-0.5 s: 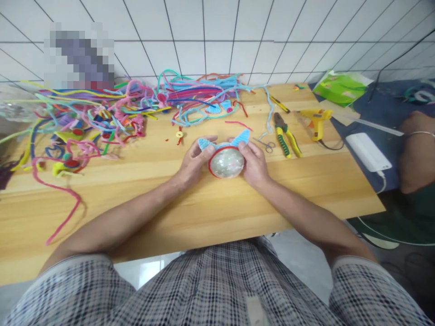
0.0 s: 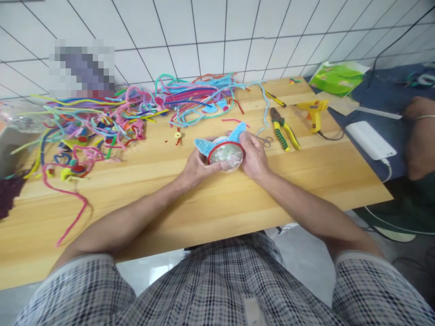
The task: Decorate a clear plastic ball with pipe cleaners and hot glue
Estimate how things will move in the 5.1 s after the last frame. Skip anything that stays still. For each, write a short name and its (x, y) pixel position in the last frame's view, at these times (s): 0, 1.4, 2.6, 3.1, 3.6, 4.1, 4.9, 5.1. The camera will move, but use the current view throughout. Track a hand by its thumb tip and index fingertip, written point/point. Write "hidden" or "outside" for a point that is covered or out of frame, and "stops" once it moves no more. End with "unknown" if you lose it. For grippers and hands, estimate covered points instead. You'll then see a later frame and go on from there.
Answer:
clear plastic ball with blue ears: (226, 156) (219, 147) (215, 142) (216, 139) (214, 118) (215, 118) (214, 109) (214, 109)
left hand: (230, 167)/(221, 138) (209, 144)/(210, 133) (224, 155)/(208, 133) (220, 152)/(207, 132) (220, 126)/(207, 110) (216, 126)/(205, 111) (213, 124)/(194, 95) (237, 169)/(239, 136)
right hand: (241, 130)/(231, 138) (220, 155)/(226, 140) (221, 150)/(224, 131) (219, 150)/(222, 129) unknown

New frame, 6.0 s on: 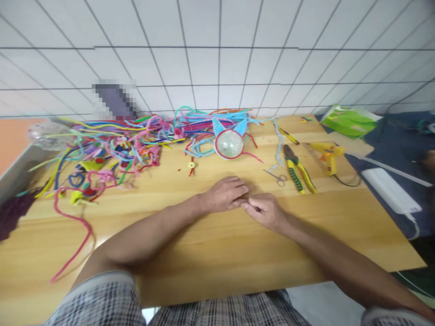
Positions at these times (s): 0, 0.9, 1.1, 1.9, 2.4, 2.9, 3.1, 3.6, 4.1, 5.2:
yellow button with red cord: (192, 166) hidden hidden (175, 158) (173, 163) stops
left hand: (248, 204)/(247, 195) (211, 161)/(208, 162) (197, 166)/(190, 161) (177, 157)/(180, 159) (176, 159)/(177, 164) (172, 163)/(174, 163) stops
right hand: (239, 202)/(258, 213) (242, 192)/(246, 200) (240, 194)/(245, 203) (240, 196)/(245, 204) (240, 196)/(244, 203) (239, 196)/(246, 205) stops

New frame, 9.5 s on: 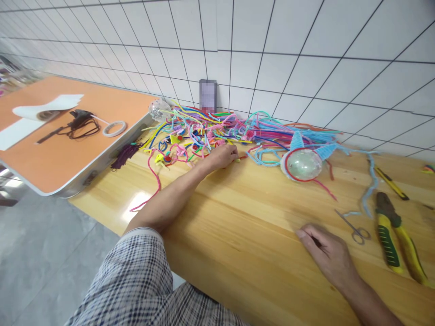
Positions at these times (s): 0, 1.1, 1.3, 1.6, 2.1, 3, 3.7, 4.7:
short red pipe cleaner: (330, 169) (330, 169) (330, 169) (330, 169) (330, 169) (347, 179) (306, 211) (308, 220)
yellow button with red cord: (238, 159) (236, 159) (232, 159) (233, 159) (233, 158) (246, 165) (258, 172) (257, 173)
right hand: (298, 229)/(307, 248) (296, 228)/(309, 248) (296, 229)/(309, 249) (295, 228)/(307, 247) (319, 220)/(320, 234) (346, 174)/(345, 180) (311, 216)/(311, 223) (309, 223)/(314, 234)

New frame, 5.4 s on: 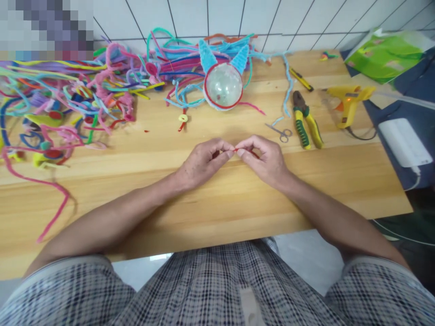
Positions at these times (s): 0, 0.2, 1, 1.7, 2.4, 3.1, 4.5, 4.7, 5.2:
right hand: (237, 150)/(236, 153) (238, 151)/(238, 154) (237, 154)/(237, 158) (238, 153)/(234, 157) (233, 154)/(230, 156) (234, 154)/(234, 147) (232, 151)/(234, 149) (239, 145)/(239, 145) (234, 155)/(229, 153)

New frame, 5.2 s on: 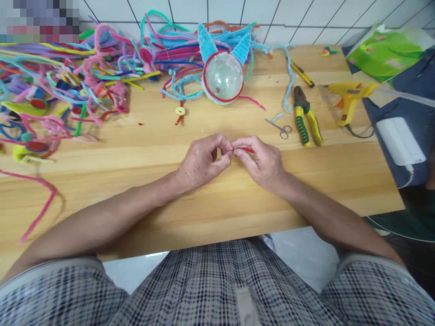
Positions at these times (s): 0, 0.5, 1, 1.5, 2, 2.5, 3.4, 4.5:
short red pipe cleaner: (240, 149) (240, 150) (249, 138) (240, 146) (240, 142) (245, 150) (250, 156) (248, 142)
left hand: (231, 155)/(229, 156) (226, 154)/(226, 155) (217, 132)/(216, 133) (237, 150)/(230, 154) (239, 149)/(228, 155) (249, 175)/(224, 173) (248, 176)/(228, 179) (250, 167)/(228, 178)
right hand: (234, 151)/(229, 149) (233, 151)/(230, 151) (250, 139)/(248, 137) (237, 144)/(239, 147) (248, 130)/(244, 136) (254, 129)/(246, 138) (253, 131)/(256, 140) (251, 136)/(243, 142)

